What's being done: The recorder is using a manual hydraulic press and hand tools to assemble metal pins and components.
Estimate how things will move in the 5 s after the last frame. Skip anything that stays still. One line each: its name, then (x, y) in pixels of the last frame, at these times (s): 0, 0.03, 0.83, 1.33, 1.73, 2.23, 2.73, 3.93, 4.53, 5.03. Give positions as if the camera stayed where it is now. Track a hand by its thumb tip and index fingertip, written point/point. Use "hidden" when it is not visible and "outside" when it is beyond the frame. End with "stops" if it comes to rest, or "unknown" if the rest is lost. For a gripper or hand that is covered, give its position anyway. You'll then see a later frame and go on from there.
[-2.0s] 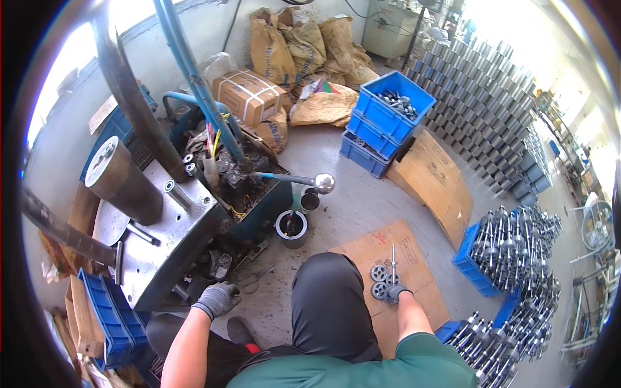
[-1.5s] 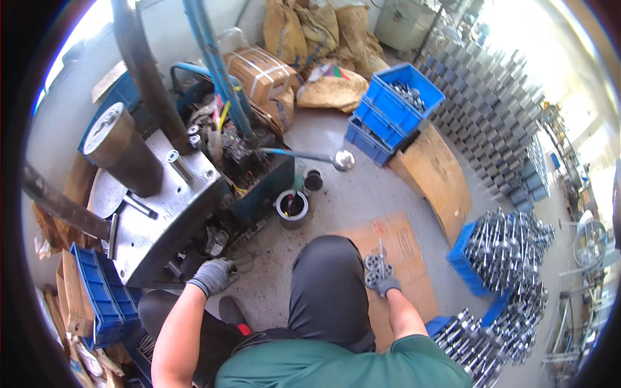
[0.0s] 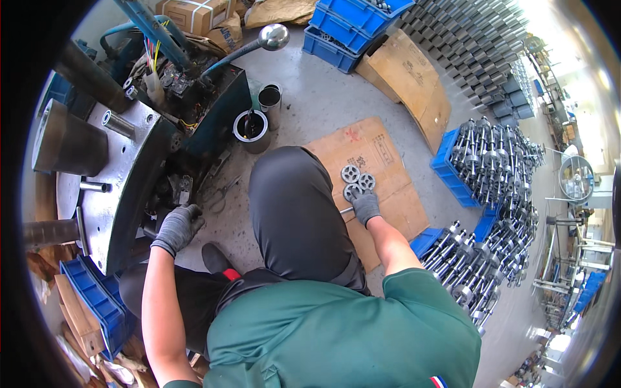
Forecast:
steel shaft with collar: (357, 207) (358, 206) (356, 192) (350, 210) (366, 196) (350, 171) (178, 128) (137, 178) (98, 185) hidden
spoked metal wheel: hidden hidden hidden hidden (364, 210) (355, 192) (211, 152) (172, 176) (117, 190) hidden
steel sleeve tube: (95, 186) (95, 186) (95, 186) (95, 186) (95, 186) (95, 186) (95, 186) (94, 185) (71, 169) hidden
blue press lever with ball knob: (238, 53) (238, 53) (238, 53) (238, 53) (238, 53) (238, 53) (238, 53) (212, 67) (201, 69) (204, 66)
left hand: (201, 221)/(198, 212) (201, 221)/(199, 212) (205, 213)/(202, 206) (204, 218)/(203, 209) (204, 220)/(203, 211) (212, 213)/(208, 202) (202, 164)/(188, 137) (157, 165)/(158, 168) (111, 181)/(108, 173) unknown
right hand: (358, 202)/(352, 196) (358, 202)/(352, 196) (351, 198)/(354, 196) (351, 211)/(353, 200) (347, 209)/(356, 199) (342, 188)/(341, 171) (208, 151)/(212, 141) (233, 43)/(239, 28) (221, 58)/(221, 25) (228, 52)/(231, 48)

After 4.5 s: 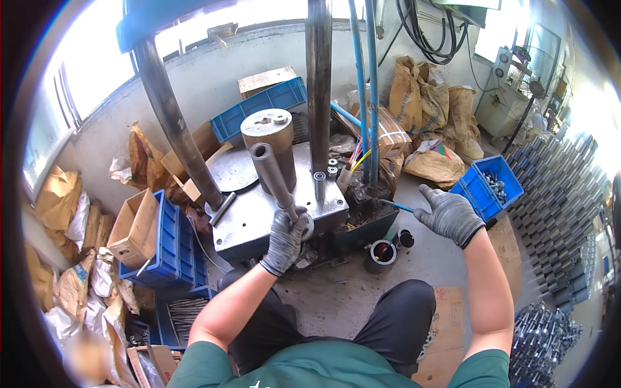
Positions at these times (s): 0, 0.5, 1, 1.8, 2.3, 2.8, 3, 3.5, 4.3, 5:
steel shaft with collar: (290, 209) (235, 92) (259, 92) (260, 86) (261, 86) (260, 85) (260, 84) (259, 86) (262, 89) (260, 91)
spoked metal wheel: (302, 226) (249, 118) (265, 117) stops
steel sleeve tube: (272, 175) (217, 48) (253, 42) (256, 47) (256, 43) (256, 47) (257, 51) (255, 55) (259, 62) (256, 61)
blue press lever with ball knob: (404, 208) (406, 208) (406, 208) (406, 228) (407, 226) (406, 225) (406, 224) (406, 223) (415, 173) (405, 220)
left hand: (304, 217)/(302, 209) (250, 99)/(249, 99) (270, 103)/(267, 102) (266, 93)/(266, 93) (267, 94)/(266, 93) (266, 94)/(265, 91) (265, 93)/(265, 90) (265, 93)/(264, 90) (261, 87)/(268, 91) (259, 89)/(265, 92)
right hand: (420, 212)/(425, 189) (425, 211)/(425, 207) (423, 220)/(417, 207) (421, 268)/(425, 267) (421, 266)/(424, 265) (426, 262)/(425, 260) (427, 262)/(424, 259) (430, 258)/(424, 252) (435, 112)/(437, 110) (426, 257)/(422, 250)

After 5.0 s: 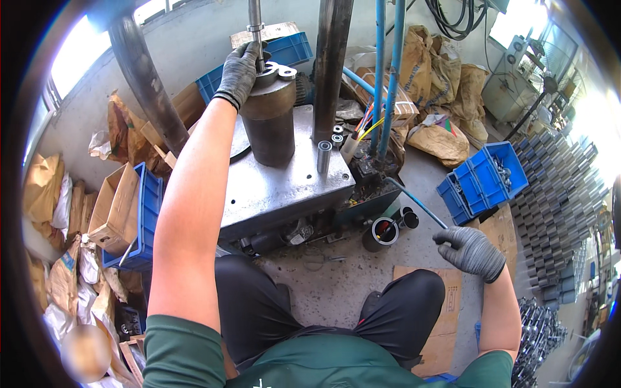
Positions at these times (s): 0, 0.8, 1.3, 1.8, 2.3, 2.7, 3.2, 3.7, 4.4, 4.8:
steel shaft with collar: (258, 44) (258, 50) (258, 52) (257, 51) (254, 55) (252, 53) (253, 54) (258, 55) (268, 57) (270, 57)
steel sleeve tube: (254, 12) (255, 17) (254, 17) (254, 16) (249, 8) (248, 5) (248, 5) (256, 6) (270, 6) (273, 5)
blue press lever with ball knob: (420, 204) (418, 199) (421, 202) (422, 200) (438, 161) (435, 149) (436, 152) (435, 173) (439, 197) (439, 197)
left hand: (257, 41)/(264, 45) (255, 40)/(264, 47) (256, 42)/(265, 50) (255, 42)/(263, 50) (251, 43)/(257, 45) (242, 38)/(253, 44) (244, 40)/(256, 48) (259, 39)/(259, 39) (278, 46)/(278, 50) (278, 49)/(277, 49)
right hand: (442, 250)/(438, 241) (435, 244)/(436, 226) (441, 253)/(439, 244) (447, 237)/(443, 225) (459, 108)/(467, 105) (462, 93)/(468, 85) (463, 97)/(468, 99) (472, 134)/(478, 138) (338, 156)/(337, 143) (328, 154)/(329, 147)

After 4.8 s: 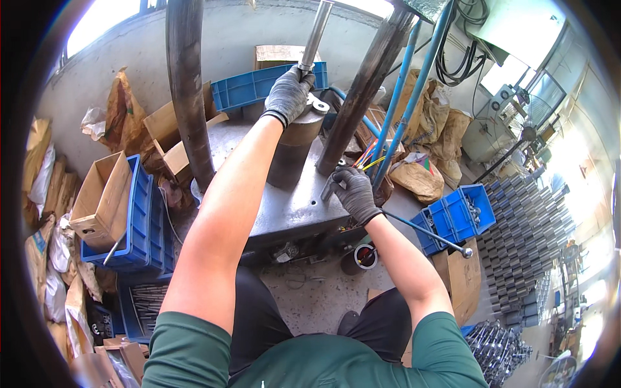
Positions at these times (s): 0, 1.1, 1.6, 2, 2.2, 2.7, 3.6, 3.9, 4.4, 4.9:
steel shaft with collar: (299, 82) (284, 73) (276, 76) (297, 67) (299, 65) (295, 67) (307, 57) stops
spoked metal wheel: (296, 102) (300, 87) (296, 86) (308, 78) (308, 78) (305, 78) (310, 74) stops
steel sleeve tube: (316, 33) (249, 36) (220, 49) (274, 10) (277, 8) (274, 10) outside (333, 5) (332, 5) (326, 5)
blue press lever with ball knob: (425, 231) (425, 231) (425, 231) (425, 231) (425, 231) (429, 225) (421, 192) (422, 197) (418, 226) (410, 236)
small steel ring nut: (337, 176) hidden (307, 97) (311, 106) (310, 106) (307, 106) (306, 106) stops
left hand: (309, 77)/(307, 76) (295, 69)/(292, 66) (275, 65)/(280, 64) (303, 48)/(302, 58) (308, 49)/(307, 58) (302, 48)/(300, 55) (321, 41)/(315, 48) (329, 44)/(319, 50) (329, 44)/(319, 49) (325, 44)/(313, 49)
right hand: (333, 184)/(335, 178) (309, 106)/(312, 98) (305, 106)/(311, 93) (337, 147)/(335, 137) (383, 198)/(383, 189) (450, 222)/(448, 214) (441, 146)/(444, 145) (441, 152)/(445, 152) (445, 239)/(438, 232) (430, 274)/(422, 266)

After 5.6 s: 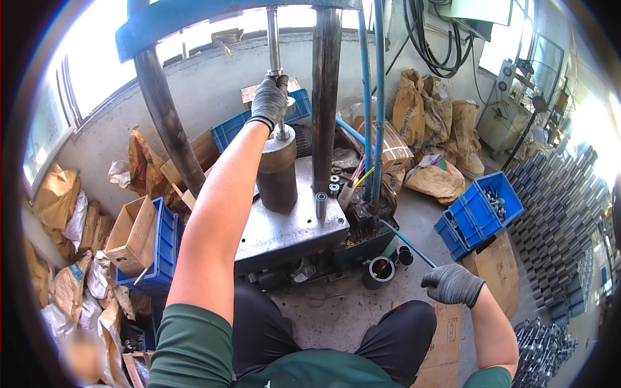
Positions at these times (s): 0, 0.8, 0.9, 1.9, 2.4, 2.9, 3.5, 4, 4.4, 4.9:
steel shaft with collar: (278, 90) (280, 92) (281, 92) (277, 93) (278, 93) (278, 92) (278, 93) (281, 105) (268, 215) (295, 241)
spoked metal wheel: (282, 106) (285, 106) (286, 106) (282, 107) (283, 108) (284, 107) (284, 107) (287, 111) (292, 221) (308, 249)
steel sleeve tube: (274, 39) (277, 40) (278, 40) (274, 41) (275, 41) (275, 45) (275, 48) (273, 54) (207, 197) (263, 217)
blue press lever with ball knob: (410, 244) (415, 210) (415, 206) (408, 241) (409, 243) (407, 240) (412, 215) (419, 201) (421, 220) (423, 234)
small steel ring nut: (281, 135) (284, 135) (285, 135) (281, 135) (282, 136) (282, 135) (283, 134) (288, 133) (316, 229) (327, 265)
left hand: (285, 75)/(280, 82) (287, 76)/(283, 84) (289, 76)/(285, 84) (286, 77)/(282, 84) (287, 78)/(282, 84) (286, 77)/(281, 84) (286, 77)/(282, 84) (288, 89)/(288, 92) (259, 204)/(270, 201) (291, 224)/(299, 232)
right hand: (431, 290)/(425, 283) (441, 179)/(442, 173) (443, 163)/(445, 159) (429, 274)/(423, 265) (430, 284)/(425, 278) (429, 277)/(423, 269) (440, 186)/(442, 183) (442, 152)/(443, 154) (450, 194)/(451, 190) (389, 272)/(387, 267)

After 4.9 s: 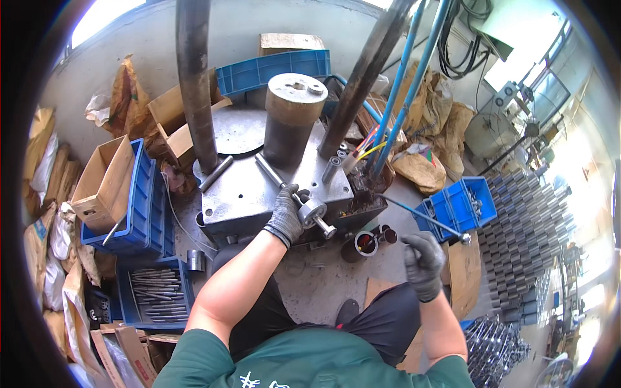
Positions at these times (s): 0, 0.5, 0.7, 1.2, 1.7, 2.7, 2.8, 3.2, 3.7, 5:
steel shaft with collar: (298, 202) (323, 244) (337, 248) (354, 247) (367, 241) outside outside outside outside hidden
spoked metal wheel: (310, 212) (330, 267) (341, 276) (351, 274) (362, 261) outside outside outside outside hidden
small steel ring nut: (329, 232) (338, 291) (343, 296) (354, 290) hidden hidden hidden hidden hidden hidden
left hand: (296, 183)/(303, 192) (329, 228)/(332, 239) (347, 239)/(347, 250) (361, 233)/(368, 243) (357, 224)/(368, 229) (368, 285)/(367, 280) (365, 286)/(364, 281) (358, 287)/(359, 282) (353, 286)/(358, 281) (158, 275)/(158, 271)
right hand: (406, 245)/(407, 240) (429, 244)/(417, 253) (421, 247)/(409, 248) (367, 247)/(355, 244) (371, 258)/(371, 254) outside outside outside outside (358, 253)/(360, 246)

